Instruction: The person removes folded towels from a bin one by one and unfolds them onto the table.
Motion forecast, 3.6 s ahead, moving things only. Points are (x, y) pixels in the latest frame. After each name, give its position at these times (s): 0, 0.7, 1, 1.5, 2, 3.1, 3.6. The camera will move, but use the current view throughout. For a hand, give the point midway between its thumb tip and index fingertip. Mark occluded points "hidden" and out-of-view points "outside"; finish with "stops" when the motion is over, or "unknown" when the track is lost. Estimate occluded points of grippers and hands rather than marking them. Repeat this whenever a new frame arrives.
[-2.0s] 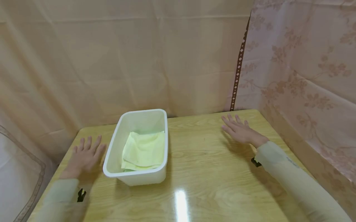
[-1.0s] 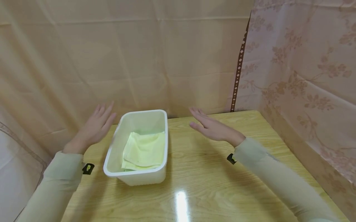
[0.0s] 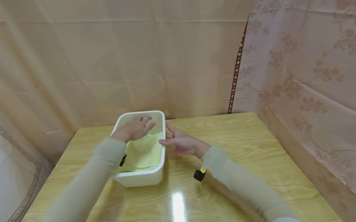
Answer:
pale yellow towel: (145, 152) (147, 155) (148, 156) (148, 156) (148, 156) (144, 120) (161, 103)
left hand: (153, 120) (158, 136) (158, 138) (158, 137) (158, 136) (153, 99) (167, 77)
right hand: (162, 130) (162, 133) (162, 134) (162, 133) (162, 133) (164, 128) (181, 110)

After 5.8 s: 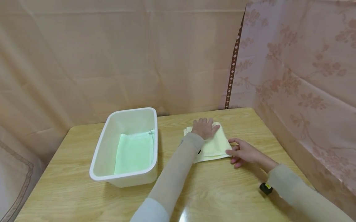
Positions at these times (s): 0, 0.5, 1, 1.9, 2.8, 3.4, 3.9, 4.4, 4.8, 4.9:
pale yellow towel: (211, 144) (212, 147) (209, 148) (209, 148) (206, 150) (204, 149) stops
left hand: (215, 124) (215, 127) (208, 115) (199, 154) (195, 155) (193, 155) (191, 156) (190, 157) (190, 153) (191, 150)
right hand: (227, 146) (228, 147) (230, 135) (197, 131) (194, 132) (189, 129) (186, 128) (184, 126) (185, 122) (186, 119)

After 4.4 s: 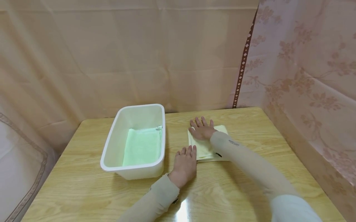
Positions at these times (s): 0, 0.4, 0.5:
left hand: (195, 154) (195, 149) (197, 147)
right hand: (190, 124) (192, 119) (193, 116)

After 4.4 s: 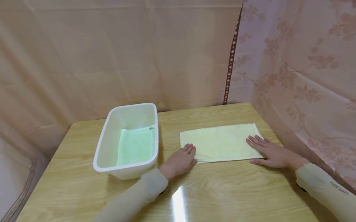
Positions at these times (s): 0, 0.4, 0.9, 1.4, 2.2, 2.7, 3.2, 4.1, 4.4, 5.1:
pale yellow towel: (222, 143) (221, 143) (222, 143) (221, 143) (224, 144) (226, 148) (227, 149) (234, 150) (233, 144) (231, 140)
left hand: (196, 154) (193, 155) (194, 151) (194, 144) (202, 155) (207, 160) (207, 155) (205, 127) (201, 117) (195, 109)
right hand: (250, 150) (249, 150) (249, 150) (247, 149) (253, 149) (258, 150) (260, 148) (260, 132) unknown

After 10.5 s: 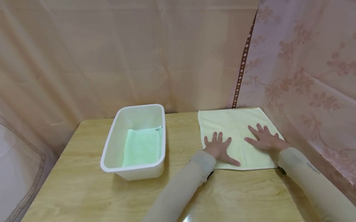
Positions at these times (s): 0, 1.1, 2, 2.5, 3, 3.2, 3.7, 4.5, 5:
white plastic bin: (136, 141) (136, 141) (136, 141) (136, 141) (136, 142) (135, 142) (123, 140) (96, 141) (88, 141)
right hand: (248, 131) (223, 125) (191, 126) (170, 127) (164, 132) (162, 133) (149, 131) (121, 135) (110, 135)

